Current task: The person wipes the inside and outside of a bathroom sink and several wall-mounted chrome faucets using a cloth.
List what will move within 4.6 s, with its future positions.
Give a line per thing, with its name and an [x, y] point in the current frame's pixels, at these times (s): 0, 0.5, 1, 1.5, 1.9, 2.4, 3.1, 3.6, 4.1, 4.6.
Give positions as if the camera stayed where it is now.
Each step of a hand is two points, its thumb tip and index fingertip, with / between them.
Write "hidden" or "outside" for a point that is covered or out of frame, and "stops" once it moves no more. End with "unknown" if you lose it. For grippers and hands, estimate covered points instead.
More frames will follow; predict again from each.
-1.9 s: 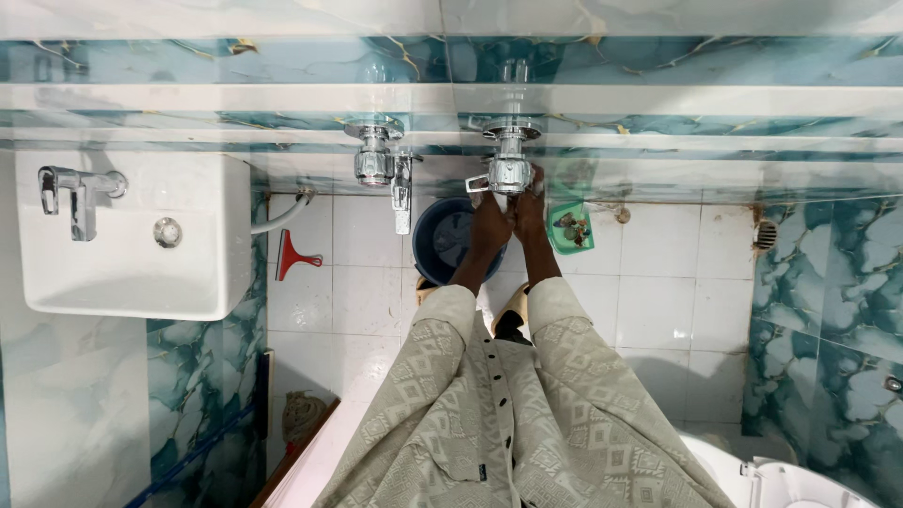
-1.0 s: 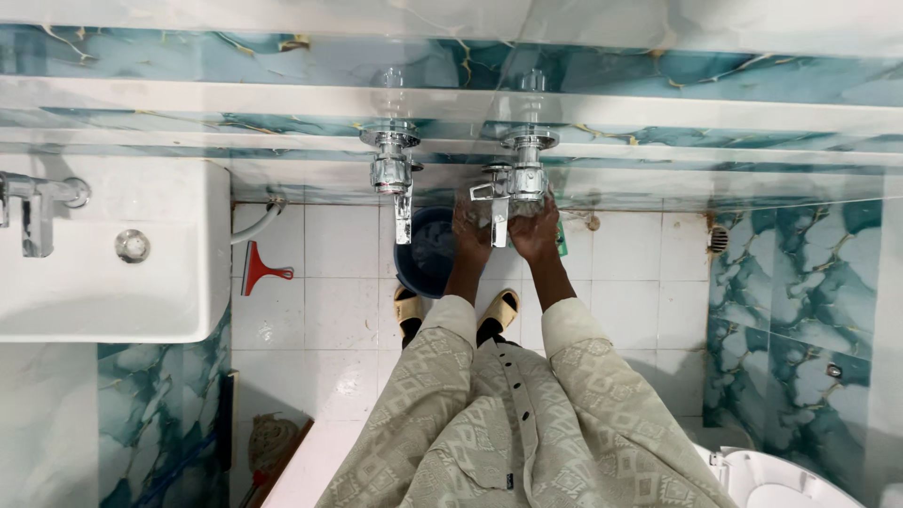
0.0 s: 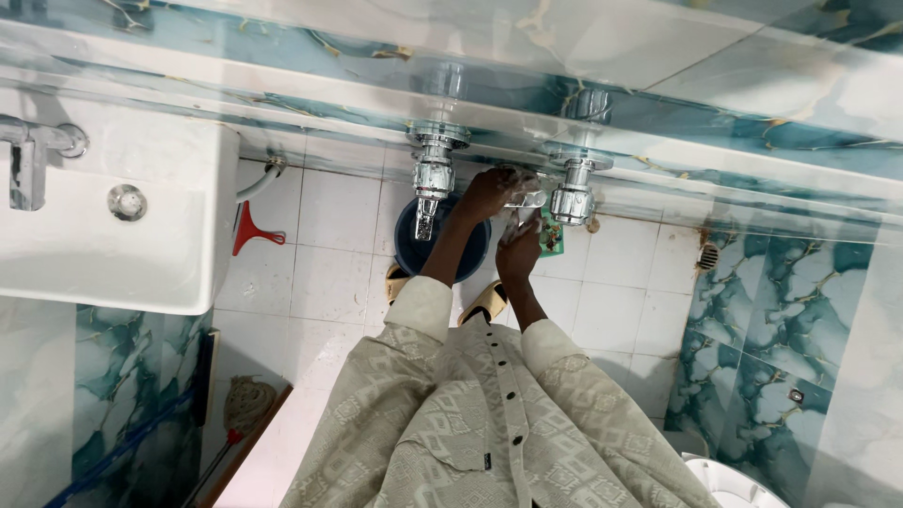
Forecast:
soapy checked cloth: [519, 186] [507, 185] [508, 212] [565, 225] [514, 177] [519, 181] [497, 181] [452, 184] [531, 209] [493, 170]
left hand: [511, 189]/[520, 174] [493, 172]/[499, 171] [498, 191]/[497, 197] [536, 245]/[538, 228] [524, 227]/[506, 196] [526, 232]/[509, 196] [526, 225]/[521, 208] [526, 225]/[521, 203] [525, 217]/[513, 188] [497, 204]/[488, 182]
right hand: [510, 224]/[537, 213] [507, 221]/[539, 207] [522, 217]/[538, 197] [574, 228]/[587, 206] [524, 191]/[534, 178] [547, 199]/[561, 179] [508, 203]/[525, 191] [466, 192]/[462, 166] [566, 216]/[563, 198] [510, 194]/[523, 188]

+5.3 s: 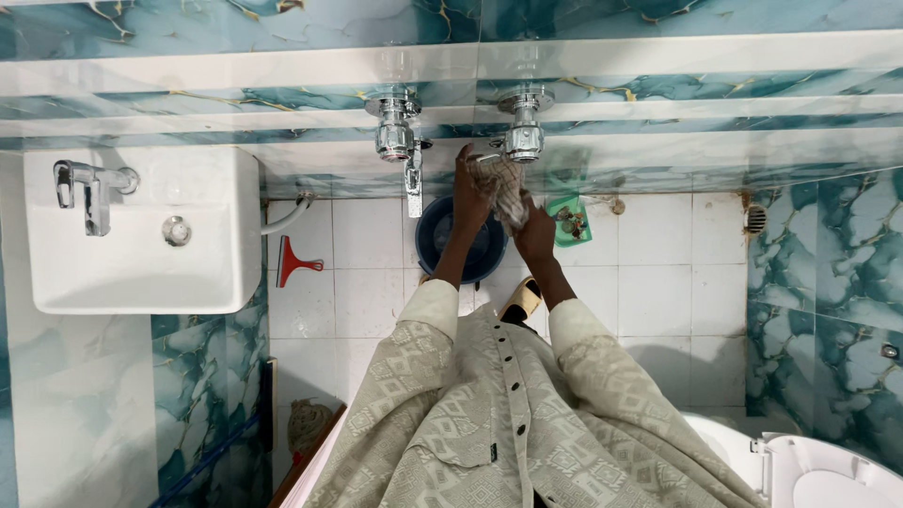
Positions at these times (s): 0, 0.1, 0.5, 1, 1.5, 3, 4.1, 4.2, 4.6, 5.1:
soapy checked cloth: [504, 186] [510, 196] [535, 182] [513, 198] [512, 197] [507, 219] [516, 221] [517, 223] [525, 225] [514, 237]
left hand: [493, 176]/[473, 147] [494, 179]/[481, 151] [504, 162]/[499, 151] [499, 163]/[500, 152] [493, 159]/[503, 144] [491, 175]/[495, 153] [500, 182]/[500, 171] [495, 178]/[487, 168] [512, 211]/[513, 199] [505, 204]/[510, 216]
right hand: [513, 223]/[526, 193] [519, 230]/[528, 203] [536, 196]/[545, 171] [526, 209]/[532, 177] [530, 203]/[536, 173] [523, 220]/[524, 192] [522, 230]/[535, 194] [522, 229]/[533, 192] [534, 241]/[536, 208] [542, 236]/[537, 207]

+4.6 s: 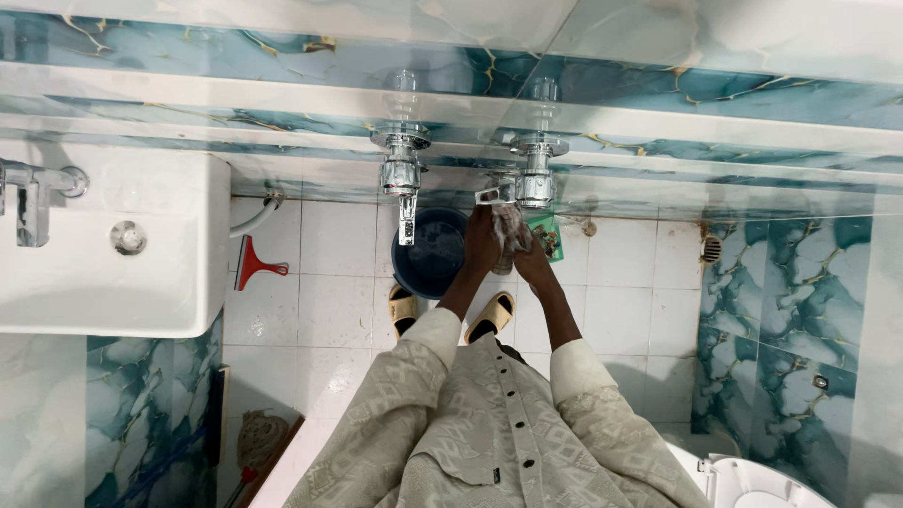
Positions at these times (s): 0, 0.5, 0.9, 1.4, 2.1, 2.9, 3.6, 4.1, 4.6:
soapy checked cloth: [506, 237] [494, 247] [442, 256] [481, 187] [456, 243] [405, 182] [418, 187] [410, 199] [407, 193]
left hand: [495, 223]/[498, 210] [488, 213]/[492, 226] [446, 246]/[436, 232] [484, 179]/[474, 171] [434, 227]/[447, 225] [426, 216]/[401, 192] [434, 215]/[418, 198] [438, 221]/[425, 207] [440, 216]/[431, 203]
right hand: [514, 254]/[518, 221] [524, 252]/[521, 222] [538, 236]/[533, 219] [532, 240]/[525, 229] [506, 254]/[503, 233] [413, 202]/[413, 174] [409, 187]/[425, 171] [415, 221]/[408, 185] [412, 208]/[414, 175]

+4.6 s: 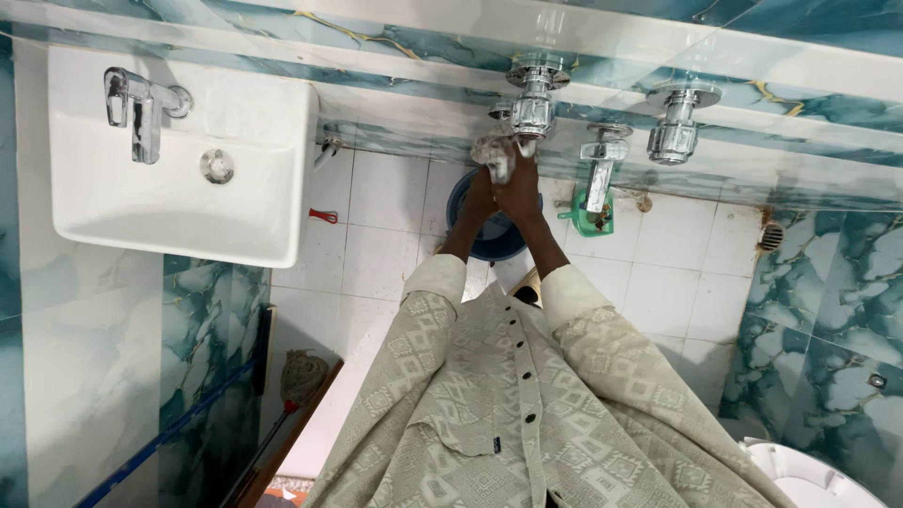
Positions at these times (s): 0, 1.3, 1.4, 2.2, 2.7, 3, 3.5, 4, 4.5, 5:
soapy checked cloth: [492, 155] [531, 161] [527, 167] [521, 174] [517, 197] [543, 185] [524, 175] [546, 173] [490, 142] [499, 157]
left hand: [518, 182]/[508, 168] [544, 148]/[506, 119] [537, 152]/[502, 120] [533, 152]/[512, 128] [538, 152]/[526, 120] [530, 161]/[514, 118] [539, 156]/[519, 114] [476, 188]/[484, 169] [492, 137]/[478, 113] [502, 131]/[474, 112]
right hand: [494, 172]/[503, 136] [505, 184]/[538, 157] [509, 182]/[542, 153] [521, 167]/[532, 149] [512, 209]/[520, 188] [559, 170]/[565, 148] [547, 149]/[539, 137] [558, 166]/[565, 145] [543, 176]/[548, 145] [496, 208]/[508, 189]

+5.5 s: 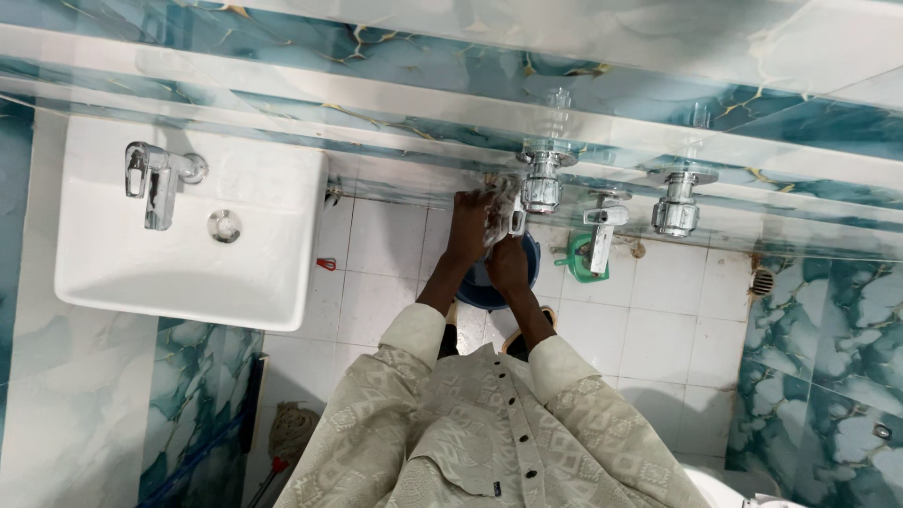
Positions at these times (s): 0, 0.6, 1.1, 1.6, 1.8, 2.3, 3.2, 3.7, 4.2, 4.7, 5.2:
soapy checked cloth: [498, 209] [498, 207] [488, 213] [490, 202] [473, 225] [553, 255] [543, 208] [543, 204] [529, 229] [511, 237] [505, 235]
left hand: [495, 219]/[496, 193] [498, 211]/[491, 183] [496, 215]/[493, 193] [489, 205]/[484, 184] [463, 229]/[457, 209] [499, 223]/[493, 203] [519, 211]/[515, 185] [517, 211]/[514, 188] [517, 213]/[518, 182] [515, 204]/[519, 195] [511, 225]/[505, 213]
right hand: [489, 259]/[498, 251] [490, 254]/[498, 247] [488, 256]/[495, 254] [485, 254]/[496, 241] [483, 247]/[502, 222] [554, 256]/[569, 232] [539, 207]/[550, 191] [535, 211]/[546, 188] [533, 227]/[547, 215] [506, 239]/[521, 229] [506, 231]/[519, 220]

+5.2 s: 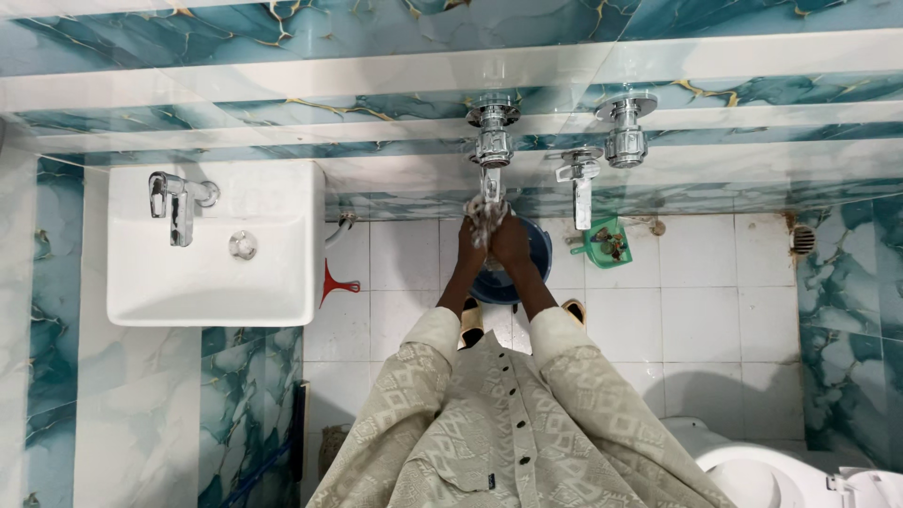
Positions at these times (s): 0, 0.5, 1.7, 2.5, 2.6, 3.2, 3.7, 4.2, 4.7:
soapy checked cloth: [487, 223] [488, 229] [505, 152] [519, 144] [523, 141] [512, 173] [494, 150] [506, 149] [494, 151]
left hand: [489, 211]/[484, 204] [475, 216]/[476, 206] [472, 146]/[487, 136] [481, 178]/[486, 167] [464, 179]/[468, 167] [491, 158]/[472, 135] [496, 156]/[476, 130] [475, 148]/[462, 140] [488, 165]/[477, 139]
right hand: [486, 218]/[497, 206] [490, 215]/[492, 201] [506, 156]/[535, 123] [455, 154]/[457, 134] [454, 160]/[458, 135] [519, 185]/[527, 152] [485, 161]/[498, 116] [528, 160]/[532, 126] [502, 169]/[508, 127]

